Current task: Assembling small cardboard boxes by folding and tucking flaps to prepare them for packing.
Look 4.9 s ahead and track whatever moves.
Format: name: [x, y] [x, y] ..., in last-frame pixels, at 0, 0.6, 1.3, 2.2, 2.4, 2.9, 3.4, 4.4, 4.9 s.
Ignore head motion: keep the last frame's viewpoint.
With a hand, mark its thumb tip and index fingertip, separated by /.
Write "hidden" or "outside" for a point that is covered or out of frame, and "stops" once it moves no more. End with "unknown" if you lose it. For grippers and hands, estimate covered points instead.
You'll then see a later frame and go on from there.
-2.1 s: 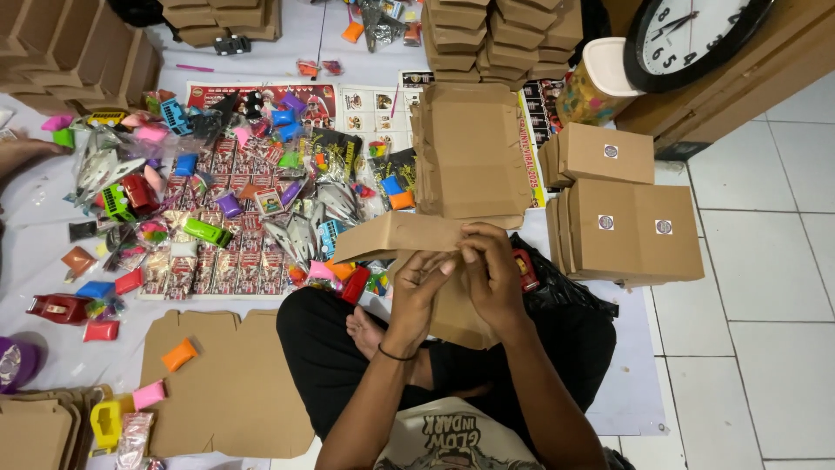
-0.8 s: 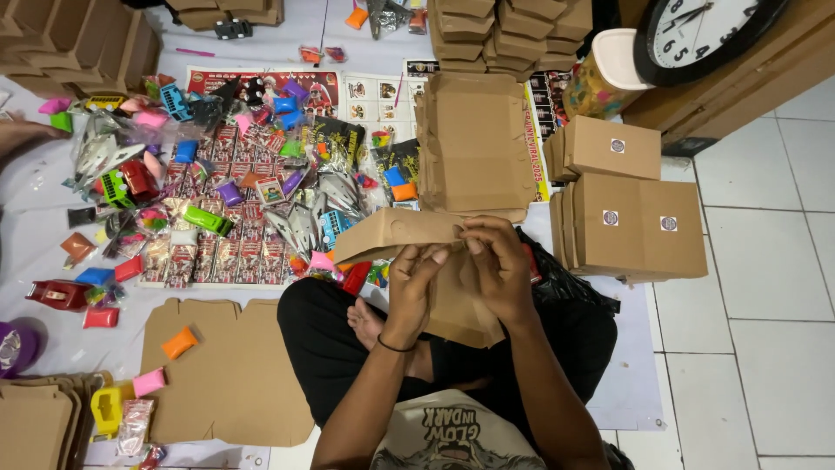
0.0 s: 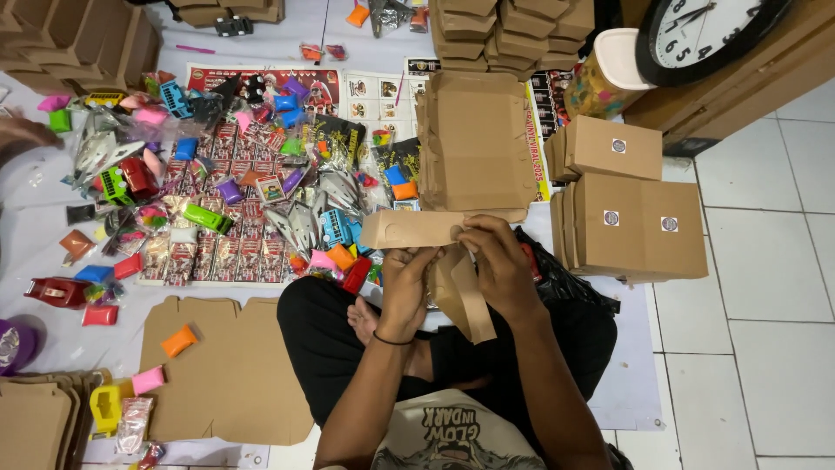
brown cardboard clamshell box: [440, 258] [440, 259] [439, 253] [435, 238] [433, 238] [430, 232] stops
left hand: [435, 239]/[434, 249] [439, 248]/[441, 239] [438, 245]/[433, 233] [443, 239]/[437, 227] [442, 242]/[439, 234] [440, 240]/[439, 228] [441, 237]/[441, 228] [436, 240]/[432, 227] [407, 229]/[407, 221]
right hand: [470, 236]/[455, 236] [465, 240]/[458, 237] [464, 238]/[458, 235] [463, 245]/[450, 236] [461, 248]/[449, 240] [458, 243]/[457, 238] [460, 243]/[460, 228] [457, 252]/[467, 229] [449, 311]/[467, 242]

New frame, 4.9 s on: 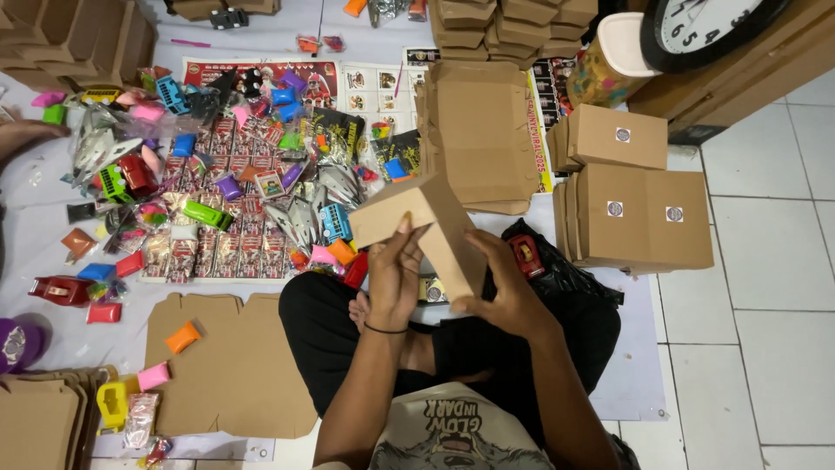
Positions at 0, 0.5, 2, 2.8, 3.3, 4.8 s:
brown cardboard clamshell box: [428, 225] [429, 216] [444, 261] [448, 264] [452, 281] [411, 266]
left hand: [405, 224]/[406, 215] [397, 220]/[407, 210] [390, 230]/[393, 228] [397, 241]/[384, 214] [415, 261]/[397, 217] [367, 245]/[335, 217]
right hand: [449, 306]/[466, 236] [486, 257]/[497, 225] [516, 226]/[516, 205] [506, 223]/[513, 202] [488, 207]/[493, 191] [551, 239]/[549, 235]

